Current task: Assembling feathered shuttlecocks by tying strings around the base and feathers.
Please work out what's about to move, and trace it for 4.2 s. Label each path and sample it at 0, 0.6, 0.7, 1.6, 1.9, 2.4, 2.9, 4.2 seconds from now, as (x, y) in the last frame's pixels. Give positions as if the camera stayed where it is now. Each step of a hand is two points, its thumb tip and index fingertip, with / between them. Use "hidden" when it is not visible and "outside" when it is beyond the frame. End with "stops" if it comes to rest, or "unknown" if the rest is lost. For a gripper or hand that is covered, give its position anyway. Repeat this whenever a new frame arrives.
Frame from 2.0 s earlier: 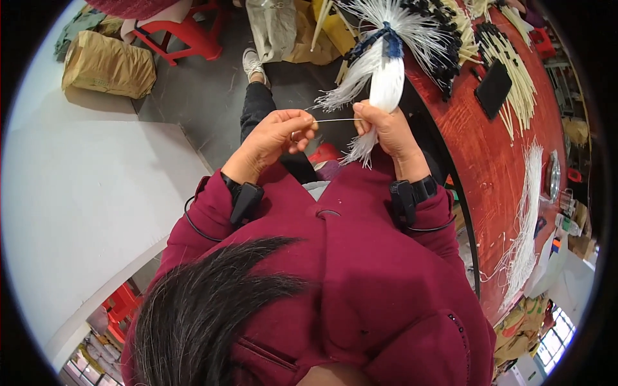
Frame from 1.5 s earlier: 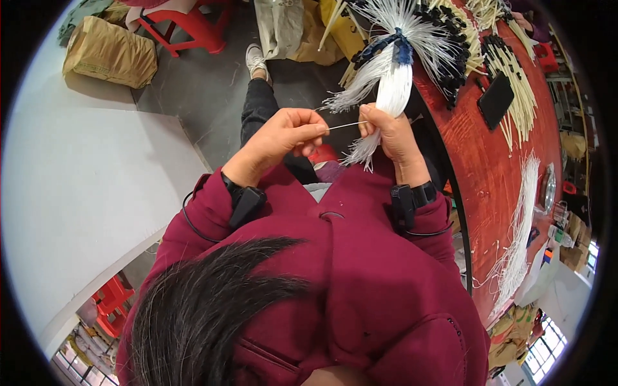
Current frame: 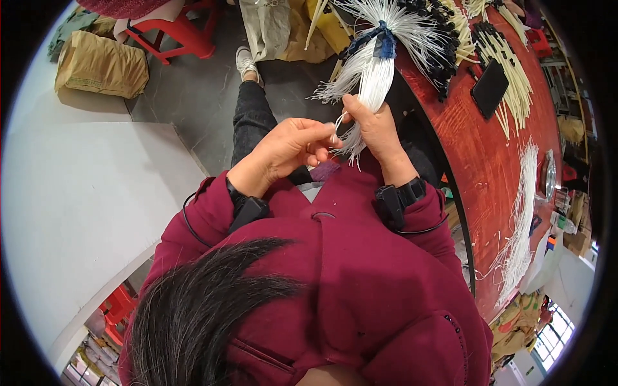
left hand: (330, 125)/(332, 135) (336, 127)/(339, 131) (333, 124)/(335, 127) (324, 130)/(323, 132) (334, 108)/(338, 110) (334, 115)/(336, 105) (336, 114)/(332, 114) (317, 104)/(320, 116)
right hand: (348, 98)/(346, 107) (348, 100)/(347, 109) (347, 100)/(347, 109) (349, 99)/(348, 109) (352, 98)/(348, 108) (350, 99)/(347, 111) (350, 100)/(349, 114) (351, 102)/(358, 119)

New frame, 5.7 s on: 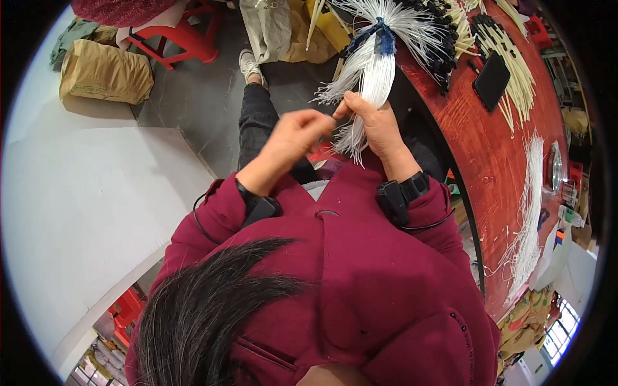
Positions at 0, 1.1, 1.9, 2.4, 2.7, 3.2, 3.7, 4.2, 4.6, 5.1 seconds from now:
left hand: (327, 119)/(327, 120) (335, 100)/(334, 96) (340, 111)/(338, 113) (326, 102)/(326, 108) (333, 103)/(333, 113) (321, 103)/(324, 114) (314, 113)/(315, 121) (313, 118)/(312, 126) (304, 108)/(305, 113) (322, 132)/(322, 135)

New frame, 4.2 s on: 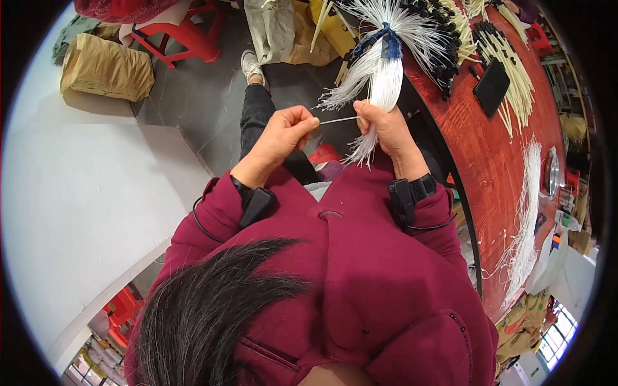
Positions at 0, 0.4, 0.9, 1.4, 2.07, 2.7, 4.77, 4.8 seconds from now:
bundle of white strings tied with blue band: (388, 69) (386, 69) (385, 69) (381, 68) (372, 67) (378, 68) (387, 70) (386, 70)
left hand: (317, 119)/(315, 127) (308, 109)/(308, 114) (325, 133)/(325, 137) (329, 111)/(332, 113) (332, 117)/(332, 113) (336, 129)/(335, 130) (318, 116)/(320, 124) (318, 116)/(320, 124)
right hand: (358, 103)/(365, 118) (361, 95)/(343, 104) (358, 94)/(347, 107) (350, 97)/(347, 113) (347, 101)/(347, 118) (350, 102)/(354, 121) (357, 104)/(365, 123) (357, 104)/(366, 123)

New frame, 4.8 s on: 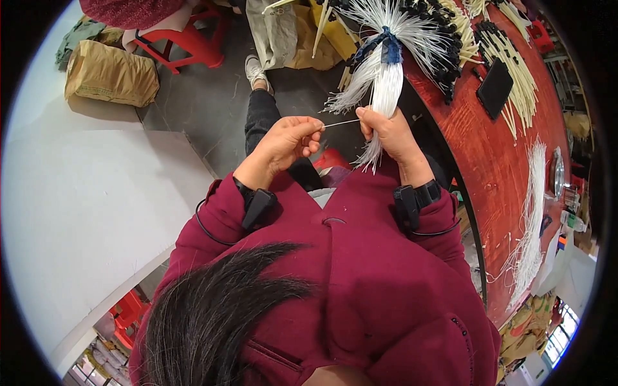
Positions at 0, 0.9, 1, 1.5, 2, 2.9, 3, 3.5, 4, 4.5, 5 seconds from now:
bundle of white strings tied with blue band: (388, 74) (390, 73) (389, 73) (391, 73) (382, 69) (372, 45) (374, 47) (383, 55) (375, 72) (364, 75) (361, 73)
left hand: (321, 122)/(323, 130) (321, 134)/(323, 142) (322, 137)/(326, 145) (326, 137)/(327, 146) (280, 95)/(280, 96) (496, 96)/(500, 61) (496, 96)/(499, 61) (501, 106)/(508, 76) (350, 112)/(347, 96) (331, 135)/(333, 130) (337, 135)/(335, 137)
right hand: (360, 110)/(369, 128) (362, 110)/(371, 127) (362, 111)/(371, 126) (362, 112)/(369, 126) (355, 107)/(358, 120) (358, 105)/(349, 78) (355, 107)/(352, 77) (380, 112)/(362, 79) (359, 105)/(357, 125) (344, 101)/(335, 116) (340, 102)/(331, 114)

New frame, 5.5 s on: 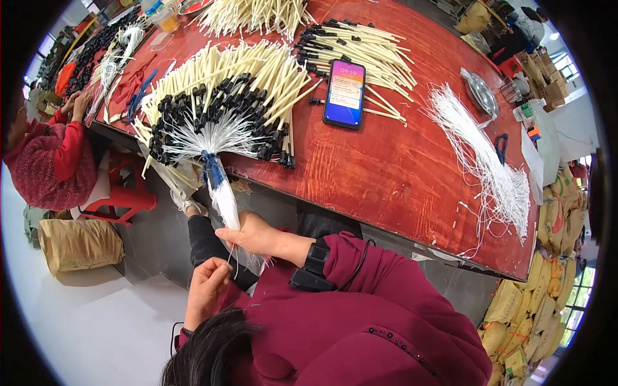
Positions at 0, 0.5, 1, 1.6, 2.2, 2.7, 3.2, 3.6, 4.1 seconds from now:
bundle of white strings tied with blue band: (220, 191) (219, 192) (221, 190) (219, 191) (221, 191) (226, 190) (233, 184) (243, 177) (229, 188)
left hand: (224, 265)/(226, 270) (219, 274)/(220, 278) (199, 249)/(202, 251) (213, 244)/(214, 239) (221, 245)/(221, 245) (221, 249)/(223, 252) (215, 239)/(218, 239) (215, 235)/(226, 239) (212, 248)/(220, 252)
right hand: (220, 231)/(231, 243) (217, 235)/(232, 247) (220, 239)/(236, 246) (223, 240)/(239, 246) (223, 239)/(239, 245) (227, 235)/(241, 239) (234, 226)/(247, 231) (240, 224)/(253, 229) (232, 234)/(244, 235)

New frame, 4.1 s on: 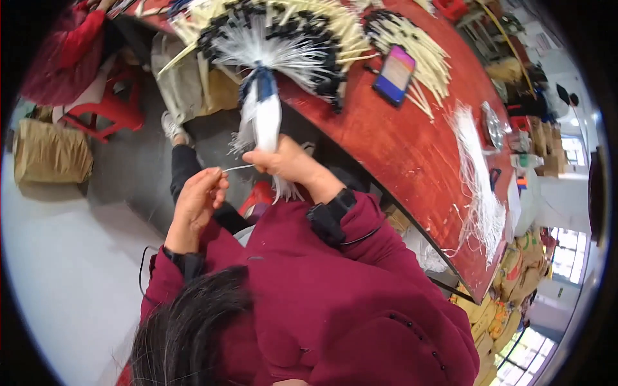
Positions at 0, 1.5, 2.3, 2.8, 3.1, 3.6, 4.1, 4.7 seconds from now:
bundle of white strings tied with blue band: (267, 108) (283, 103) (285, 102) (280, 104) (278, 105) (275, 106) (267, 107) (263, 105)
left hand: (218, 166)/(226, 173) (211, 164)/(222, 173) (214, 162)/(222, 161) (206, 158)/(221, 157) (201, 158)/(210, 159) (260, 181)/(260, 186) (245, 194)/(245, 197) (227, 139)/(232, 136)
right hand: (251, 156)/(262, 162) (265, 149)/(287, 162) (265, 149)/(286, 160) (263, 147)/(282, 161) (258, 148)/(271, 162) (251, 144)/(252, 153) (244, 145)/(246, 157) (243, 141)/(247, 153)

